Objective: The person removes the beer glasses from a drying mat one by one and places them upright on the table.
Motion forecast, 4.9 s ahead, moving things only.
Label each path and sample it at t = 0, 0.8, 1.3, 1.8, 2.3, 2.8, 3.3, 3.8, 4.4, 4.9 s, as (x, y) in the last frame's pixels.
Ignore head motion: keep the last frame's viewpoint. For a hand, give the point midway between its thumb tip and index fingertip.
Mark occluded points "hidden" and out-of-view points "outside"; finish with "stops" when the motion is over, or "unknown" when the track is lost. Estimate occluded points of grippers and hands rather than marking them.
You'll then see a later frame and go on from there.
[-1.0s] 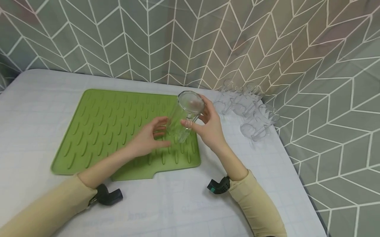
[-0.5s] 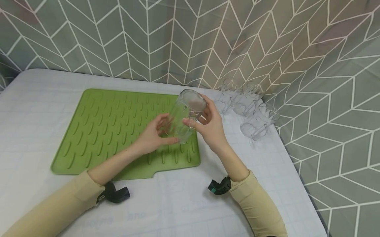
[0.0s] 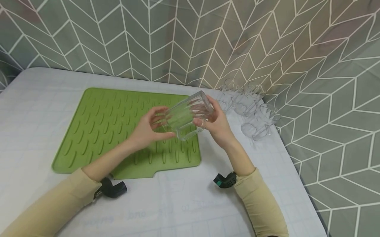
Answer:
clear beer glass with handle: (187, 115) (182, 120) (173, 121) (174, 127) (178, 127) (181, 123) (183, 122) (186, 118) (196, 115) (208, 114)
left hand: (168, 121) (163, 111) (162, 109) (169, 115) (168, 117) (157, 117) (130, 115) (95, 110) (72, 114) (73, 116)
right hand: (198, 107) (195, 119) (176, 125) (171, 126) (175, 125) (180, 121) (182, 119) (185, 116) (196, 113) (209, 112)

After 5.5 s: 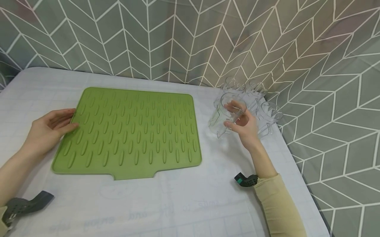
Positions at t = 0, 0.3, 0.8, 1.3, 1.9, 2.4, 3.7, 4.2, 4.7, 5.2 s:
clear beer glass with handle: (226, 115) (234, 115) (238, 117) stops
right hand: (228, 112) (235, 113) (241, 114) (241, 117) (240, 117) (242, 116) (241, 116) (241, 117) (247, 124) (255, 135)

